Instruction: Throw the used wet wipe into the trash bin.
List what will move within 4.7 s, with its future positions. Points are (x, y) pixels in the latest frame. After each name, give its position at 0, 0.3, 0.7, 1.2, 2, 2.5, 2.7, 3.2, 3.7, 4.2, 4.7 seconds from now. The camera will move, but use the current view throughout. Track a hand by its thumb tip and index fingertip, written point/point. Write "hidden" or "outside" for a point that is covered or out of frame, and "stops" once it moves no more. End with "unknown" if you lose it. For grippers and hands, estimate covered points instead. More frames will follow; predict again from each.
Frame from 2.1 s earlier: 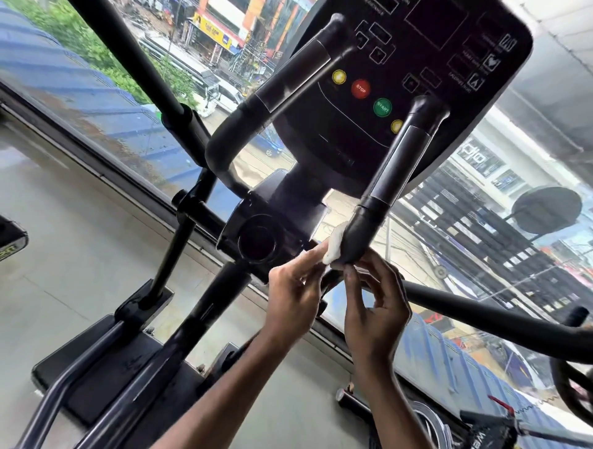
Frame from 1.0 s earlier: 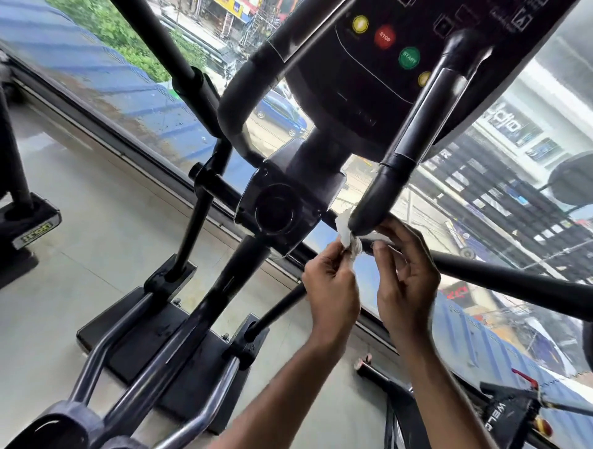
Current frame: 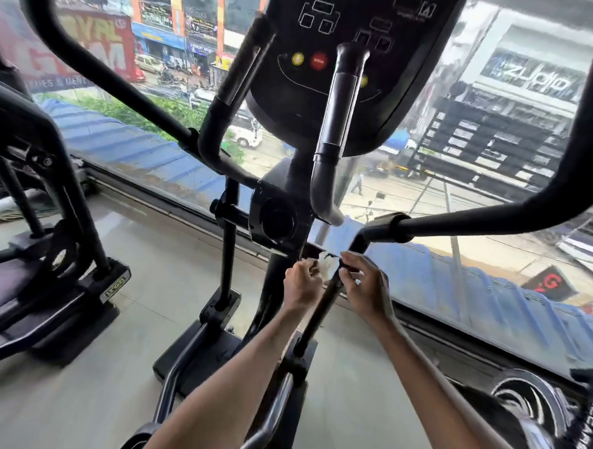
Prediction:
crumpled white wet wipe: (327, 267) (319, 299) (315, 341) (266, 419) hidden hidden hidden hidden hidden hidden hidden
left hand: (316, 275)/(322, 270) (316, 305)/(316, 300) (321, 348)/(312, 331) (267, 430)/(250, 423) unknown
right hand: (345, 269)/(342, 255) (319, 317)/(324, 292) (319, 356)/(318, 336) (276, 420)/(272, 400) unknown

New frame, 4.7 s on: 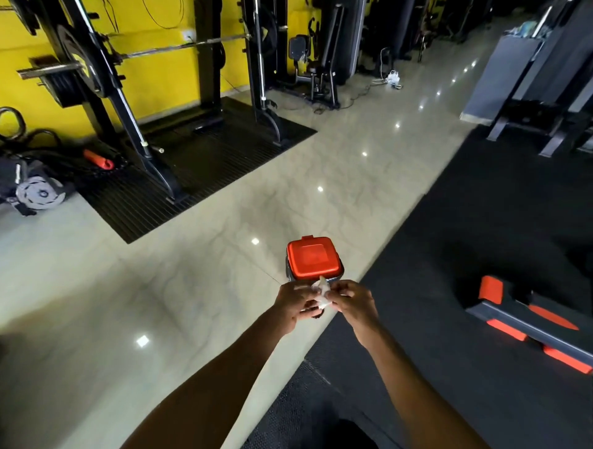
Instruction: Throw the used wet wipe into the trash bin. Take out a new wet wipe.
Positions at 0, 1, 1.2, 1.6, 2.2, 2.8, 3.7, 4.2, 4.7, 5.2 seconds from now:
crumpled white wet wipe: (321, 293) (309, 199) (307, 204) (310, 213) (313, 224) (314, 245) hidden hidden hidden hidden
left hand: (322, 293)/(319, 287) (307, 204)/(307, 202) (305, 207)/(305, 204) (309, 215)/(308, 212) (312, 226)/(312, 223) (309, 245)/(309, 244) (308, 219)/(309, 218) (306, 207)/(308, 208) (314, 209)/(317, 206) (254, 276)/(252, 271)
right hand: (324, 295)/(327, 288) (311, 198)/(314, 198) (310, 202)/(312, 202) (313, 212)/(314, 212) (311, 221)/(317, 226) (318, 239)/(320, 244) (319, 222)/(318, 224) (320, 208)/(319, 210) (327, 206)/(325, 208) (266, 266)/(262, 270)

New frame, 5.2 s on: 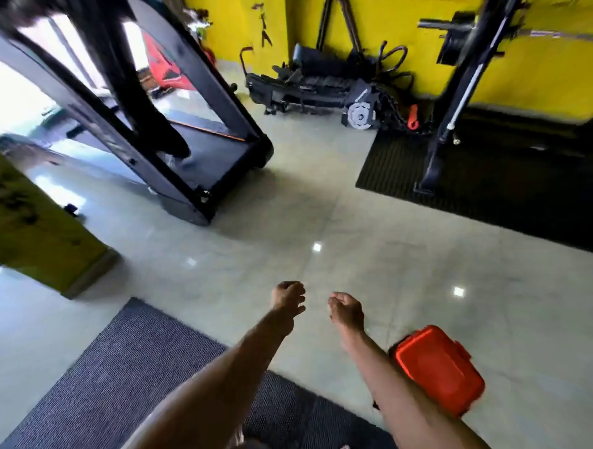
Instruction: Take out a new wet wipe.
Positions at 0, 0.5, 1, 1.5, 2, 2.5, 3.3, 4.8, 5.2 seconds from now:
left hand: (291, 289)/(295, 285) (1, 288)/(3, 284) outside outside outside outside outside outside outside
right hand: (319, 299)/(318, 297) (61, 270)/(64, 274) outside outside outside outside outside outside outside

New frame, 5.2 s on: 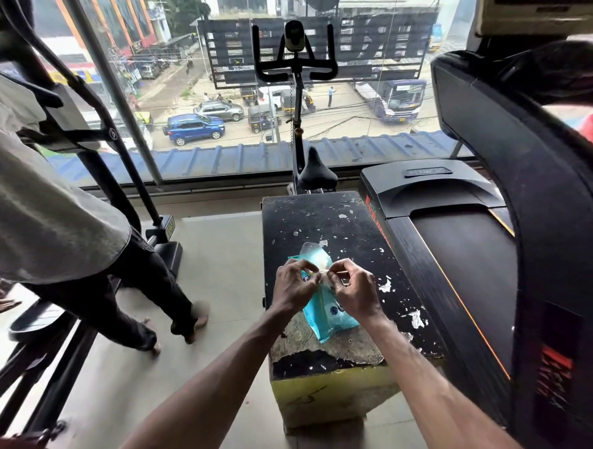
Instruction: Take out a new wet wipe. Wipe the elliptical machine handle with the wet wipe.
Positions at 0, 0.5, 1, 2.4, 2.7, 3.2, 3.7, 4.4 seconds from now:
white wet wipe sheet: (324, 276) (331, 274) (339, 263) (250, 352) outside hidden hidden hidden
left hand: (319, 273)/(317, 270) (326, 280)/(325, 260) (322, 282)/(319, 273) (235, 337)/(233, 334) outside unknown
right hand: (331, 273)/(332, 271) (342, 265)/(342, 262) (370, 245)/(370, 245) (243, 332)/(265, 305) (137, 447)/(144, 409) unknown

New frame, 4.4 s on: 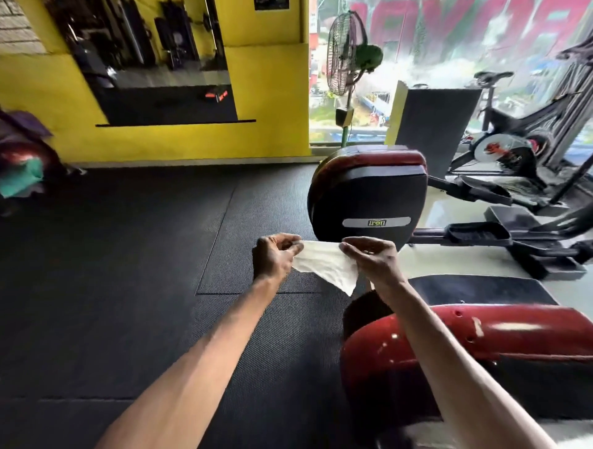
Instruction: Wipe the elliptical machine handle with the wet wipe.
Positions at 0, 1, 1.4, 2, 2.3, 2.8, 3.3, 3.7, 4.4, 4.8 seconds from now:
white wet wipe sheet: (327, 263) (361, 148) (394, 134) (454, 131) (490, 118) (540, 119) outside outside outside outside
left hand: (301, 244)/(297, 238) (357, 140)/(358, 136) (397, 125)/(397, 124) (459, 122)/(463, 114) (490, 110)/(493, 107) (545, 109)/(550, 107) outside outside outside outside
right hand: (339, 249)/(342, 241) (373, 140)/(377, 140) (401, 127)/(401, 126) (468, 121)/(471, 118) (501, 114)/(503, 111) (569, 112)/(569, 108) outside outside outside outside

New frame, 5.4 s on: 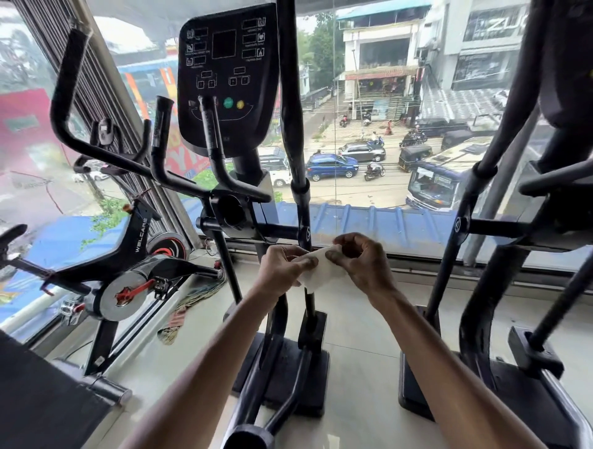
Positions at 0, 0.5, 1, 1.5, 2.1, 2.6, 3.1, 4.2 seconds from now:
white wet wipe sheet: (321, 268) (324, 259) (329, 247) (322, 224) (327, 160) (303, 31) (281, 13) outside
left hand: (316, 260)/(313, 259) (318, 246)/(319, 255) (320, 248)/(323, 243) (316, 217)/(312, 222) (324, 142)/(319, 149) (285, 62)/(269, 55) (285, 55)/(283, 50) (281, 74)/(284, 64)
right hand: (328, 254)/(334, 243) (325, 252)/(332, 237) (337, 243)/(339, 229) (325, 229)/(332, 219) (318, 164)/(320, 156) (309, 36)/(310, 34) (288, 15)/(287, 4) (283, 5)/(280, 0)

